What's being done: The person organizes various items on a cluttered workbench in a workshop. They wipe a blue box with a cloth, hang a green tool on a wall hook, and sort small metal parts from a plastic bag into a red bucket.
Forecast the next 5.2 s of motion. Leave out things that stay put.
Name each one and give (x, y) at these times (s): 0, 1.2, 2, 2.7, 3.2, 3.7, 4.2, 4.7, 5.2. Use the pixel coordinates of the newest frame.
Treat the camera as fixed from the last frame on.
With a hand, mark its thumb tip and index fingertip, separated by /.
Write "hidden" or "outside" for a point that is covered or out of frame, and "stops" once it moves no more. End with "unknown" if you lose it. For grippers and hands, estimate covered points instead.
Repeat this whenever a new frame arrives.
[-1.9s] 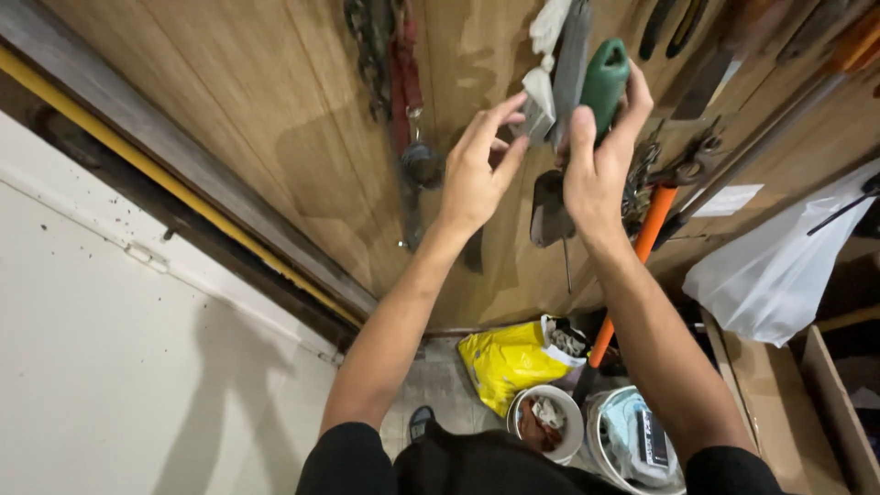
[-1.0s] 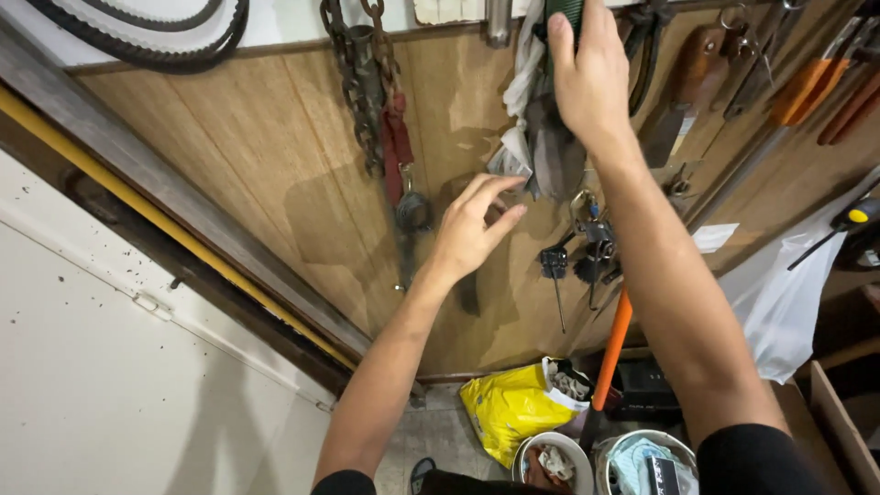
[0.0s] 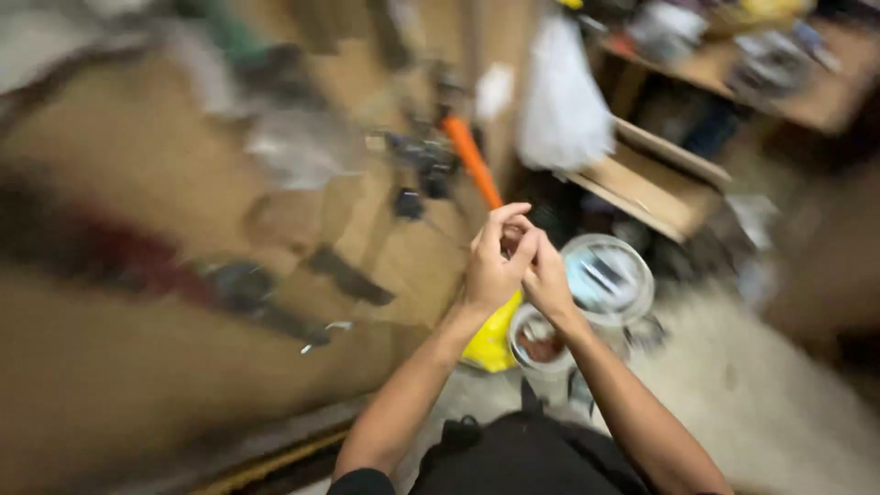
left hand: (532, 231)/(522, 204) outside outside outside outside outside outside outside outside
right hand: (506, 247)/(513, 224) outside outside outside outside outside outside outside outside

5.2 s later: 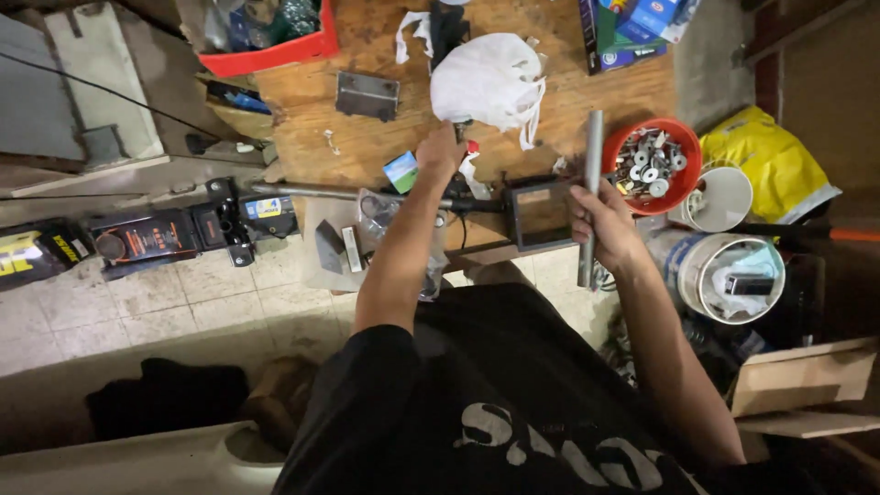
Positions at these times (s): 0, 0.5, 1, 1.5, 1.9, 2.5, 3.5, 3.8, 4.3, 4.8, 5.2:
short silver metal pipe: (590, 199) (570, 185) (579, 160) (499, 175) (424, 146) (398, 147) (361, 134) (341, 116) (353, 114) stops
large rusty bolt: (461, 132) (473, 125) (505, 152) (431, 184) (363, 148) (347, 142) (343, 124) (337, 87) stops
small blue and green cardboard box: (401, 172) (401, 172) (401, 172) (401, 172) (401, 172) (401, 172) (401, 172) (401, 172) (401, 172) (402, 171) (437, 165)
left hand: (463, 143)/(450, 133) (485, 121)/(476, 118) (499, 169)/(496, 140) (437, 194)/(429, 166) (370, 153)/(361, 138) (345, 150)/(338, 131) (362, 142)/(343, 131) (357, 134)/(340, 122) (349, 139)/(332, 121) (412, 195)/(391, 157) (438, 198)/(424, 151)
right hand: (574, 186)/(579, 185) (552, 173)/(555, 172) (538, 176)/(541, 151) (476, 179)/(475, 193) (446, 163)/(433, 137) (395, 153)/(387, 148) (386, 129)/(370, 77) (357, 130)/(390, 79) (387, 118)/(402, 90) (455, 140)/(452, 131) (461, 171)/(438, 155)

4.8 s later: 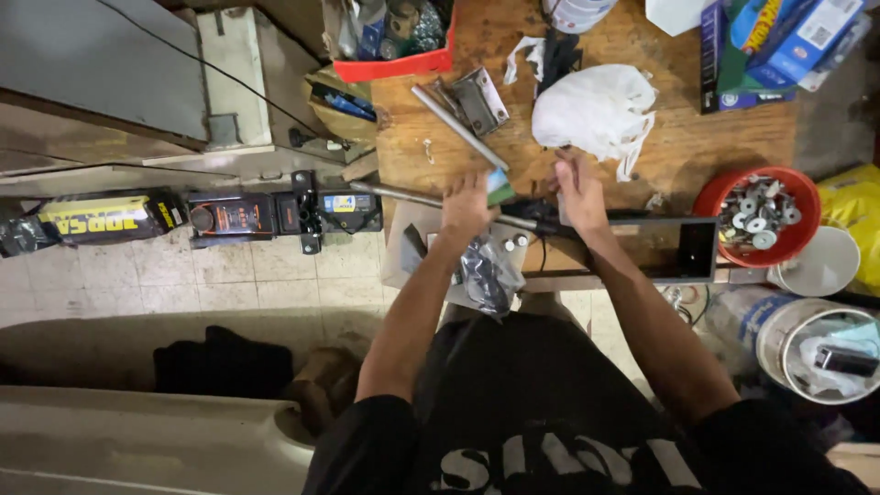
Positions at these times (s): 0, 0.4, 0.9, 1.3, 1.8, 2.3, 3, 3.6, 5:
small blue and green cardboard box: (496, 187) (547, 186) (623, 223) (683, 236) (742, 222) (762, 246) (750, 263) (806, 293) (762, 298)
black round pulley: hidden hidden hidden hidden hidden hidden (712, 265) (719, 289) (747, 222)
left hand: (502, 211)/(488, 171) (542, 218)/(535, 171) (614, 246)/(629, 209) (656, 237)/(677, 250) (705, 322)/(694, 289) (721, 249)/(761, 246) (743, 279)/(738, 249) (726, 357)/(758, 255) (787, 235)/(768, 181)
right hand: (563, 164)/(559, 154) (574, 195)/(548, 176) (660, 209)/(631, 177) (760, 231)/(685, 172) (822, 202)/(745, 173) (805, 196)/(736, 184) (842, 253)/(754, 200) outside/(831, 246) (819, 281)/(788, 215)

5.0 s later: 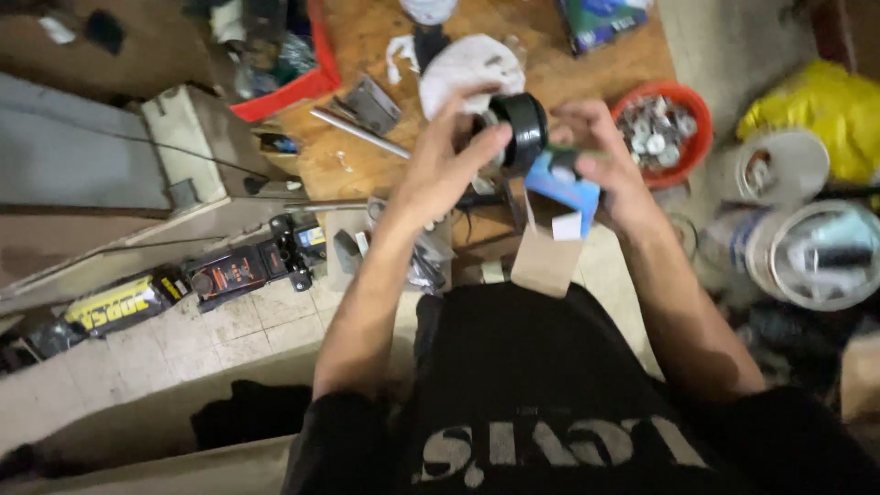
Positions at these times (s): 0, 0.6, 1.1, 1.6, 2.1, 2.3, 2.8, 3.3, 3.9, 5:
small blue and green cardboard box: (561, 197) (644, 303) (838, 313) outside (803, 232) (782, 233) (799, 239) (799, 239) hidden hidden
black round pulley: (512, 132) (689, 244) (873, 336) outside (820, 242) stops
left hand: (505, 129)/(503, 92) (730, 257)/(735, 226) (853, 315)/(850, 284) (877, 268)/(861, 255) (784, 243)/(789, 233) (765, 243)/(763, 236) (828, 258)/(819, 247) (760, 201)/(756, 178) (518, 199)/(518, 181) (390, 93)/(385, 83)
right hand: (577, 164)/(558, 118) (720, 257)/(711, 201) outside outside (799, 251)/(810, 246) (801, 264)/(810, 255) (785, 276)/(794, 273) (745, 202)/(742, 176) (527, 70)/(530, 50) (507, 53)/(512, 51)

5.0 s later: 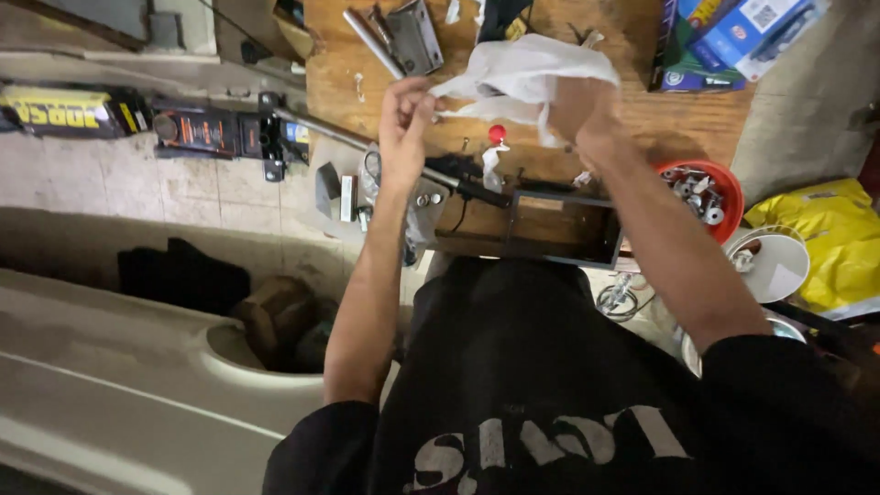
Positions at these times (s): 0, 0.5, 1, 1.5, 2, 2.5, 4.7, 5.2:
white plastic bag with handles: (529, 80) (513, 69) (498, 112) (515, 118) (520, 107) (495, 113) (519, 125) (520, 112)
left hand: (430, 98)/(428, 82) (508, 129)/(530, 101) (516, 112)/(490, 98) (517, 127)/(502, 107) (508, 123)/(509, 107) (491, 182)/(481, 151) (509, 167)/(491, 155) (498, 150)/(498, 147)
right hand: (572, 88)/(579, 84) (549, 118)/(537, 129) (536, 180)/(512, 180) (535, 141)/(524, 104) (545, 102)/(539, 92) (513, 138)/(493, 142) unknown

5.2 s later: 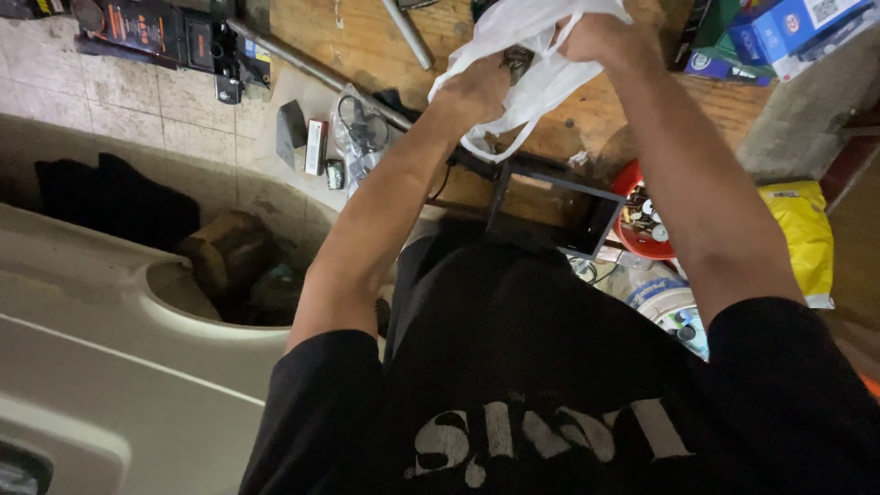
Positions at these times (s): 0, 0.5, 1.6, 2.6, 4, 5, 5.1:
white plastic bag with handles: (529, 62) (526, 72) (517, 67) (489, 37) stops
small clear bag of metal parts: (517, 62) (515, 63) hidden (648, 160) (728, 234) (684, 239) (683, 237)
left hand: (498, 104)/(497, 100) (492, 67)/(520, 22) (493, 49)/(506, 39) (668, 118)/(697, 80) (728, 253)/(738, 222) (717, 270)/(690, 253) (712, 264)/(686, 251)

